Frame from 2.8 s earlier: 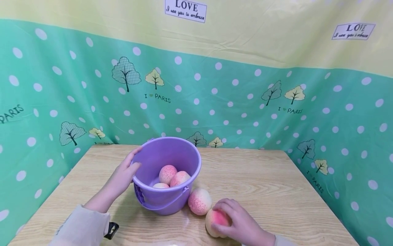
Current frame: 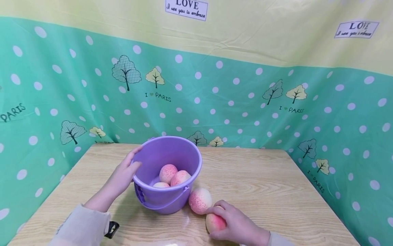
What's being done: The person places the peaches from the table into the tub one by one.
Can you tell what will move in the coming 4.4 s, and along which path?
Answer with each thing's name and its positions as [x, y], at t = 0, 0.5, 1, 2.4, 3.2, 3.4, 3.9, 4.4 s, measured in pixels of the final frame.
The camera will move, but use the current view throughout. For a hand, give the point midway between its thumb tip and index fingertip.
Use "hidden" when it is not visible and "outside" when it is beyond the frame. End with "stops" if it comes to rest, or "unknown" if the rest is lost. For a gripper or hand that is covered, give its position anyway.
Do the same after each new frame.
yellow and pink peach: [217, 224] [218, 223] [221, 216] [219, 211] [220, 207] [220, 205] [218, 203] [219, 200]
right hand: [204, 226] [205, 225] [209, 219] [207, 212] [208, 207] [208, 206] [206, 204] [207, 200]

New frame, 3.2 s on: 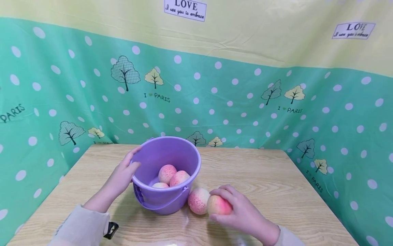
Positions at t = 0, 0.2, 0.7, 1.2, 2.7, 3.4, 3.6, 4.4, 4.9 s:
yellow and pink peach: [219, 207] [219, 205] [217, 203] [218, 200] [217, 190] [217, 186] [217, 186] [217, 182] [216, 181]
right hand: [207, 207] [207, 206] [206, 204] [206, 200] [206, 189] [206, 186] [206, 185] [205, 181] [205, 180]

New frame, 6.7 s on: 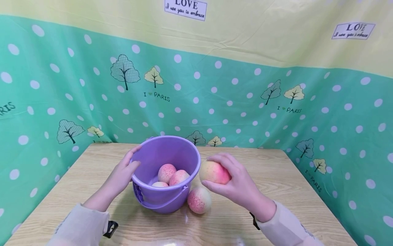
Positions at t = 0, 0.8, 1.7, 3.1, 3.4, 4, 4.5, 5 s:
yellow and pink peach: [214, 174] [214, 173] [211, 169] [206, 166] [204, 164] [203, 159] [201, 157] [198, 156]
right hand: [203, 173] [202, 173] [200, 169] [193, 166] [191, 164] [191, 159] [190, 157] [187, 156]

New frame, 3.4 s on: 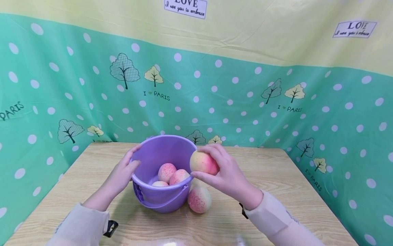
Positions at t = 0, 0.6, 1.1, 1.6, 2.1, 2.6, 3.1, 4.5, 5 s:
yellow and pink peach: [204, 164] [203, 159] [202, 157] [198, 156] [195, 157] [192, 155] [187, 154] [175, 157] [171, 155]
right hand: [192, 164] [192, 159] [190, 156] [187, 156] [185, 156] [181, 154] [176, 154] [164, 156] [161, 155]

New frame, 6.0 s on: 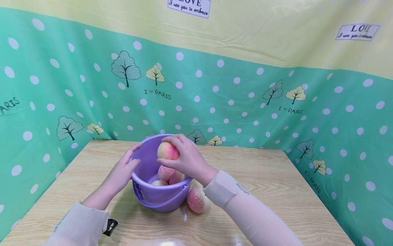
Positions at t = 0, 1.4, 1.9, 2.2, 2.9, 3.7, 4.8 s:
yellow and pink peach: [168, 152] [154, 167] stops
right hand: [157, 151] [158, 151] [166, 151] [173, 151] [185, 157] [192, 166] [197, 175]

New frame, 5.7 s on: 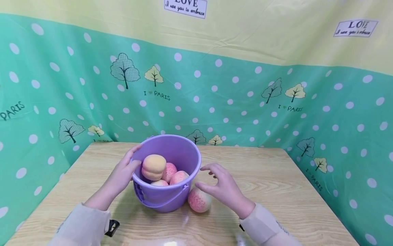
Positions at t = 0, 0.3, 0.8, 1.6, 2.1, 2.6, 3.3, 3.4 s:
right hand: [195, 179] [195, 180] [194, 183] [193, 187] [192, 190] [192, 193] [190, 195] [190, 196]

